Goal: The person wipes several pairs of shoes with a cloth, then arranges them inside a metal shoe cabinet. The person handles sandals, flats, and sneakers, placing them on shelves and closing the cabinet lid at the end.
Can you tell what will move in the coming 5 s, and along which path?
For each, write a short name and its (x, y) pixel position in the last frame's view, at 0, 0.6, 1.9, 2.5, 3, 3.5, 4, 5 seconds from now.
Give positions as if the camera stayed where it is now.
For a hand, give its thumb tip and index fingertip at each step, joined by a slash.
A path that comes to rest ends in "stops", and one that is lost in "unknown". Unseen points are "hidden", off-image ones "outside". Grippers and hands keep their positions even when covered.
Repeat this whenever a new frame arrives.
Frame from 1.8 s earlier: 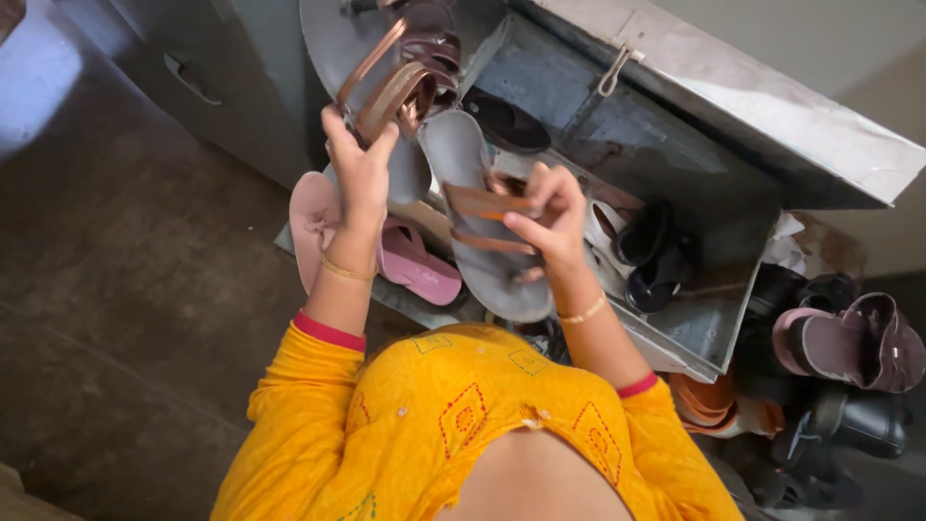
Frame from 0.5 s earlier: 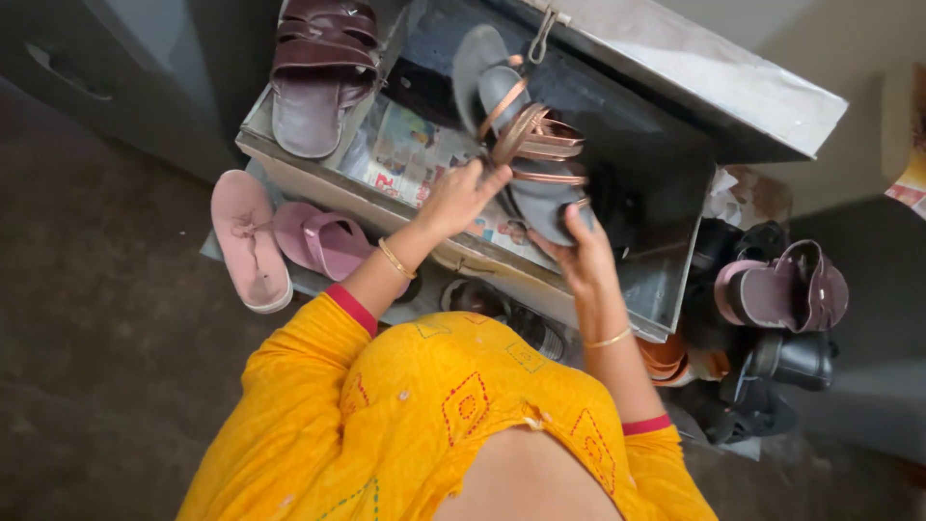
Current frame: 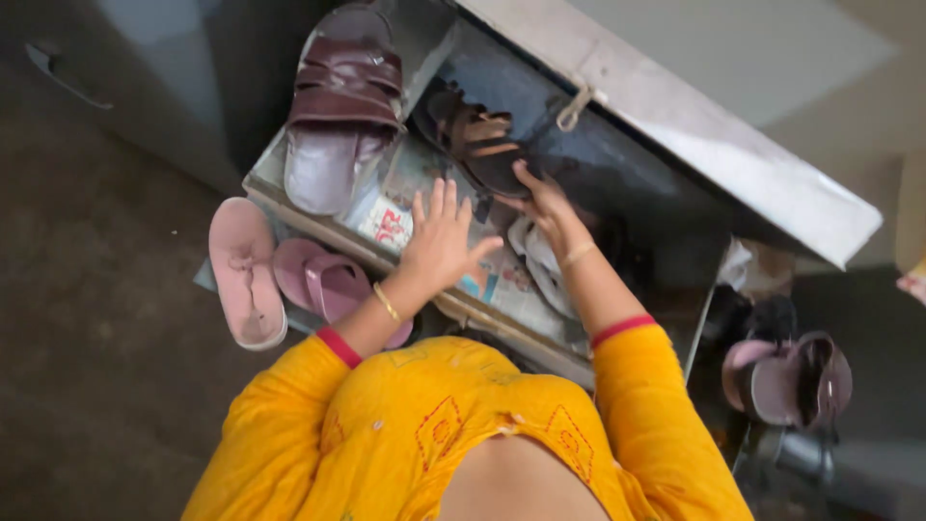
grey sandal with copper straps: (491, 153) (476, 128) hidden hidden hidden hidden hidden hidden
purple-pink flip-flop: (333, 287) (333, 287) (329, 300) (410, 339) (481, 273) (501, 296) (311, 305) (388, 323)
pale pink lace-up shoe: (247, 272) (247, 272) (247, 272) (247, 272) (247, 272) (247, 272) (247, 272) (171, 319)
left hand: (498, 244)/(463, 198) (502, 247)/(466, 204) (307, 290)/(285, 263) (406, 331)/(375, 295) (451, 298)/(484, 262) (485, 341)/(478, 307) (316, 305)/(298, 279) (254, 291)/(242, 278)
right hand: (518, 165)/(510, 159) (498, 133)/(504, 137) (489, 340)/(488, 333) (437, 363)/(438, 329) (477, 308)/(477, 284) (521, 315)/(528, 317) (364, 348)/(359, 313) (384, 390)/(366, 362)

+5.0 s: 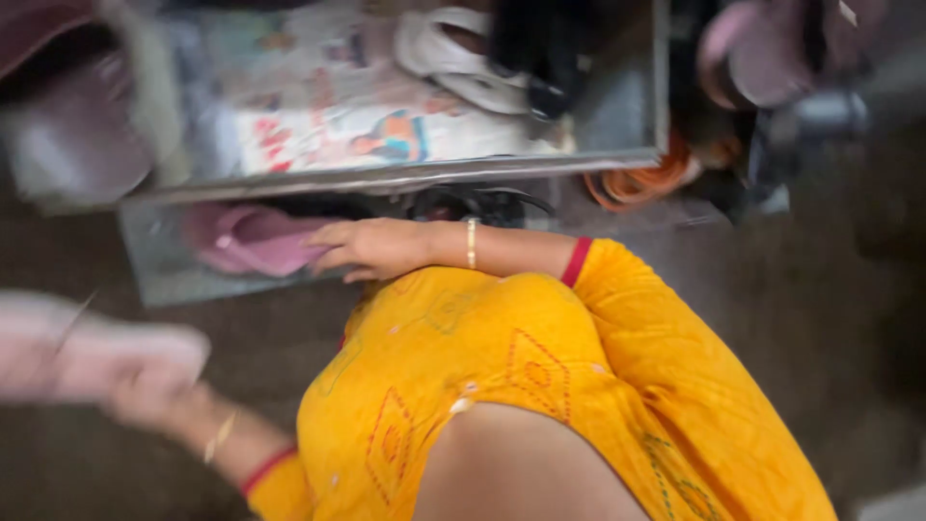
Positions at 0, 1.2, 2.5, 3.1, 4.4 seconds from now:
purple-pink flip-flop: (260, 240) (218, 223) stops
pale pink lace-up shoe: (87, 355) (287, 1) outside (330, 89) (181, 18)
left hand: (178, 273)/(160, 268) (281, 90)/(282, 68) (303, 24)/(259, 11) (305, 6)/outside (233, 70)/(217, 73)
right hand: (352, 286)/(316, 273) outside outside outside outside

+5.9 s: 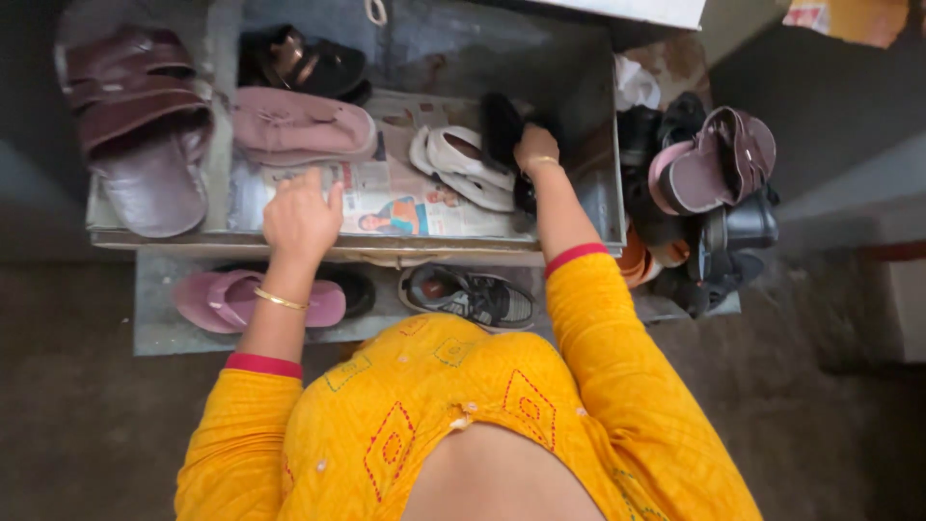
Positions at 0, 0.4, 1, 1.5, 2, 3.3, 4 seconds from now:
black flat shoe: (502, 133) (457, 126) (346, 93) (345, 106) (388, 92) (297, 30) (287, 56)
black flat shoe: (532, 174) (500, 164) (440, 230) (434, 249) (431, 202) (338, 45) (308, 68)
pair of white flats: (463, 166) (463, 166) (463, 166) (463, 166) (463, 166) (463, 166) (468, 148)
left hand: (340, 185)/(318, 183) (383, 134)/(410, 156) (336, 97)/(414, 110) (315, 112)/(419, 119) (404, 140)/(433, 127) (391, 151)/(313, 94) (399, 166)/(336, 110)
right hand: (520, 139)/(525, 130) (497, 110)/(484, 101) (427, 231)/(434, 229) (428, 249)/(443, 252) (403, 179)/(408, 182) (342, 50)/(344, 35) (446, 127)/(447, 104)

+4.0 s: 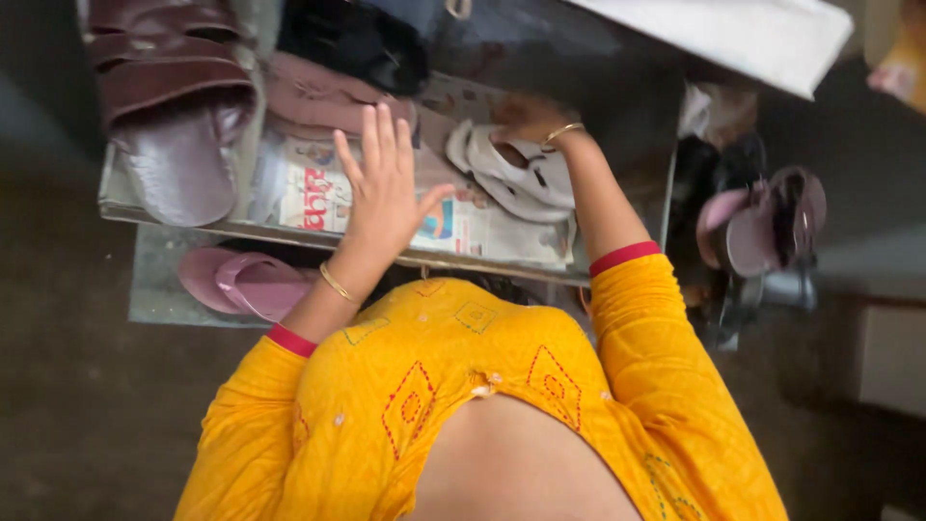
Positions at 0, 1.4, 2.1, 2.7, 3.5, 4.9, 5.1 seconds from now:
pair of white flats: (514, 171) (499, 78) (498, 105) stops
maroon leather sandal: (773, 224) (773, 224) (773, 224) (773, 224) (555, 232) (342, 128) (436, 137)
maroon leather sandal: (171, 98) (171, 98) (171, 98) (171, 98) (171, 98) (266, 100) (359, 114)
left hand: (454, 192)/(399, 124) (445, 193)/(405, 136) (419, 203)/(396, 140) (727, 237)/(693, 233) (432, 208)/(435, 205) (166, 100)/(229, 119) (292, 134)/(327, 155)
right hand: (494, 144)/(498, 119) (455, 114)/(454, 44) (432, 207)/(426, 179) (713, 333)/(733, 325) (710, 255)/(639, 222) (417, 175)/(405, 162) (520, 174)/(503, 158)

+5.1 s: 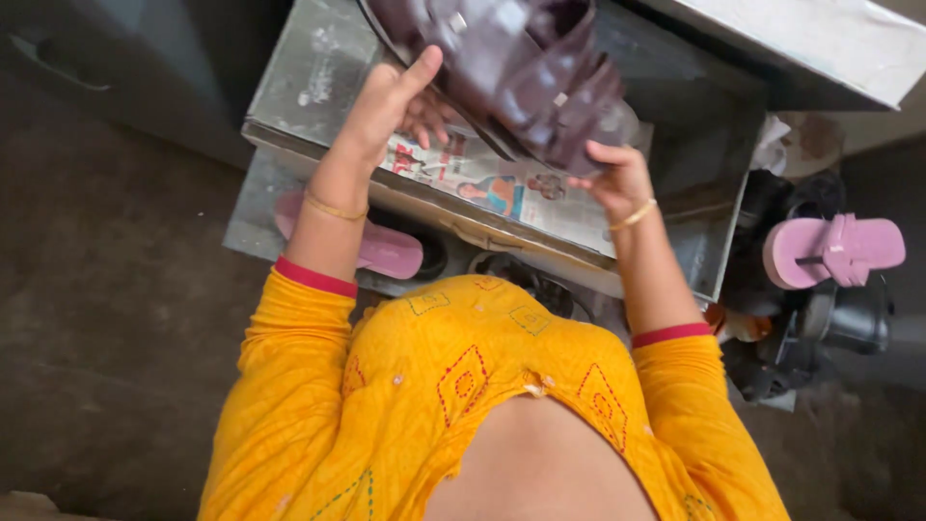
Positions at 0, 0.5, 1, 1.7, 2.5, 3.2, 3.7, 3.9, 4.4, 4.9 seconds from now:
purple-pink flip-flop: (365, 243) (365, 243) (365, 243) (365, 243) (365, 243) (313, 188) (306, 131) (307, 99) (466, 34) (407, 81)
purple-pink flip-flop: (835, 250) (835, 250) (835, 250) (835, 250) (750, 170) (394, 216) (376, 187) (379, 156) (522, 99) (441, 94)
maroon leather sandal: (528, 87) (494, 183) (476, 185) (483, 150) stops
maroon leather sandal: (470, 51) (459, 173) (442, 174) (438, 125) stops
left hand: (419, 48)/(434, 85) (417, 126)/(387, 82) (425, 139)/(400, 94) (510, 179)/(497, 129) (349, 130)/(334, 111) (308, 193)/(283, 186) (262, 155)/(267, 125) (271, 138)/(275, 101) (427, 54)/(404, 26) (424, 95)/(411, 47)
right hand: (591, 146)/(577, 133) (548, 203)/(539, 197) (522, 214)/(545, 236) (608, 201)/(620, 192) (736, 226)/(760, 217) (438, 241)/(440, 233) (437, 222)/(442, 214) (443, 206)/(444, 191) (550, 170)/(538, 109) (459, 133)/(448, 95)

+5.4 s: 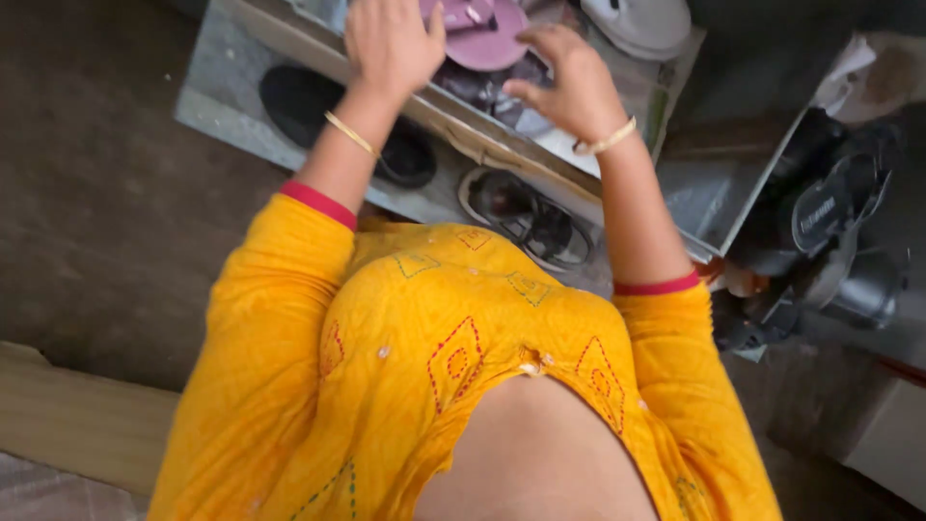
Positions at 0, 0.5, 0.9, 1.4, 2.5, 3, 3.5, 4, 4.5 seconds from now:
black and grey sneaker: (525, 217) (525, 217) (528, 213) (616, 268) (503, 233) (509, 220) (516, 237) (519, 234) (530, 241)
black sneaker: (788, 444) (788, 444) (788, 444) (788, 444) (788, 444) (799, 392) (806, 362) (810, 341) (874, 368)
right hand: (505, 96)/(519, 39) (521, 169)/(523, 162) (491, 222)/(511, 179) (555, 322)/(541, 279) (752, 308)/(761, 311) (742, 266)/(749, 280) unknown

